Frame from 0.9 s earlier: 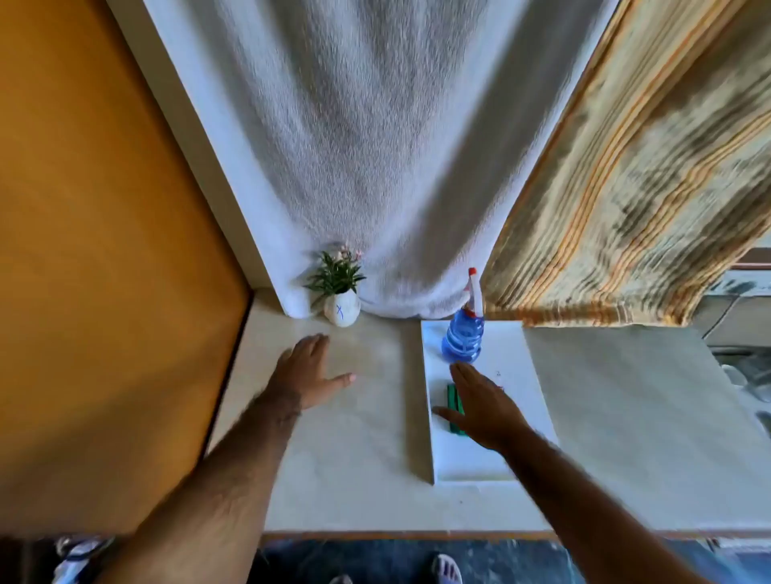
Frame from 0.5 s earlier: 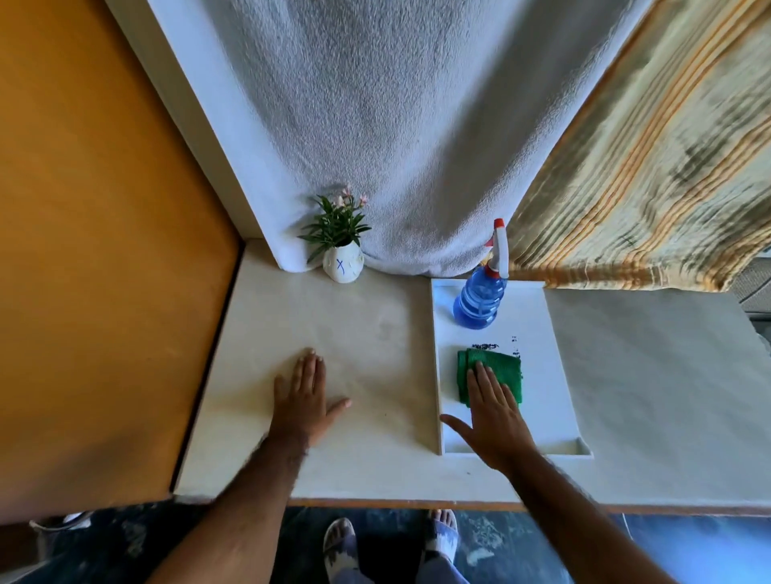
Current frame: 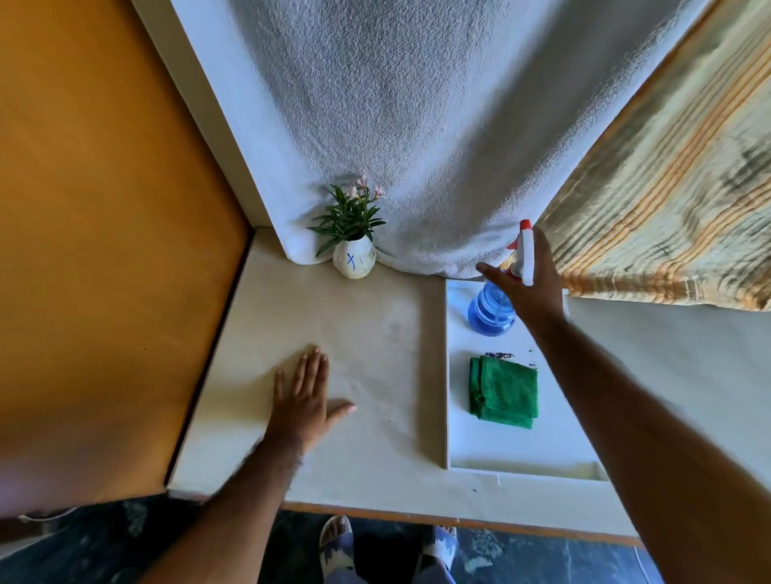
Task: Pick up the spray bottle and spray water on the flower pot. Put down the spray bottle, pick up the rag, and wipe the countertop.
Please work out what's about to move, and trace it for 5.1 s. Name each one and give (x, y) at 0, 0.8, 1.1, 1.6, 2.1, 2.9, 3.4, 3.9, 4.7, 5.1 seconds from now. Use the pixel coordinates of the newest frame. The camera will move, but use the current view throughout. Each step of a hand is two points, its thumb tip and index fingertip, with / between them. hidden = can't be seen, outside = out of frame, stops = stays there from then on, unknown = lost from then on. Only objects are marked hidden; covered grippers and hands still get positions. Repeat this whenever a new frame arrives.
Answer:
blue spray bottle: (498, 300) (409, 329) (393, 340) (389, 343) (390, 345) (479, 269) (494, 289) (504, 286) stops
green rag: (504, 390) (504, 390) (504, 390) (504, 390) (504, 390) (504, 390) (504, 390) (504, 390) (462, 362) (333, 278)
left hand: (351, 401)/(320, 354) (352, 410)/(322, 371) (352, 408)/(321, 368) (351, 405)/(320, 363) stops
right hand: (479, 269)/(522, 241) (388, 286)/(386, 276) (354, 287)/(365, 290) (360, 294)/(364, 304) (363, 294)/(366, 303) (481, 208)/(496, 211) (492, 240)/(510, 247) (495, 330)/(531, 304) (494, 387)/(476, 349) (359, 285)/(346, 271)

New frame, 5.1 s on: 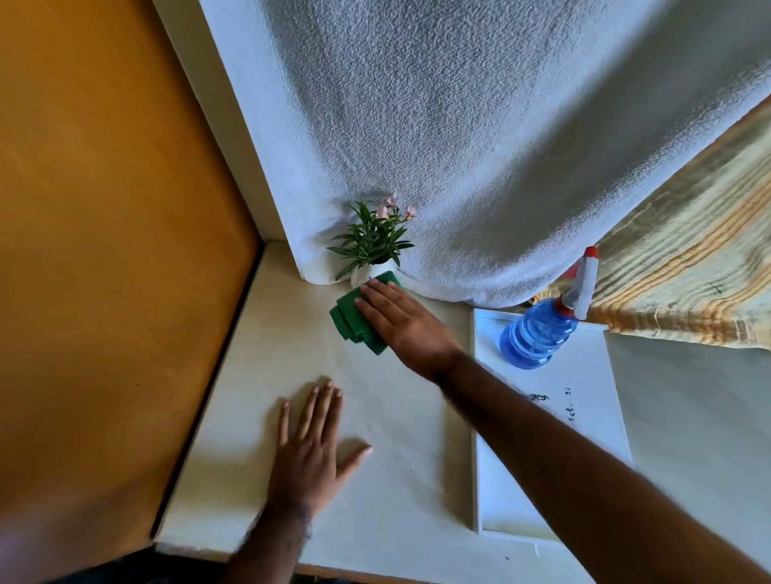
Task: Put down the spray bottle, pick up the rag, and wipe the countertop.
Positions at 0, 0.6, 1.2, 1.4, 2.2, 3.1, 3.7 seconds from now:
green rag: (361, 314) (348, 312) (358, 317) (359, 319) (341, 318) (371, 321) (525, 430)
right hand: (384, 317)/(369, 299) (387, 323)/(355, 305) (399, 334)/(365, 315) (400, 333)/(367, 315) (379, 328)/(344, 309) (406, 345)/(382, 318) (561, 477)/(540, 417)

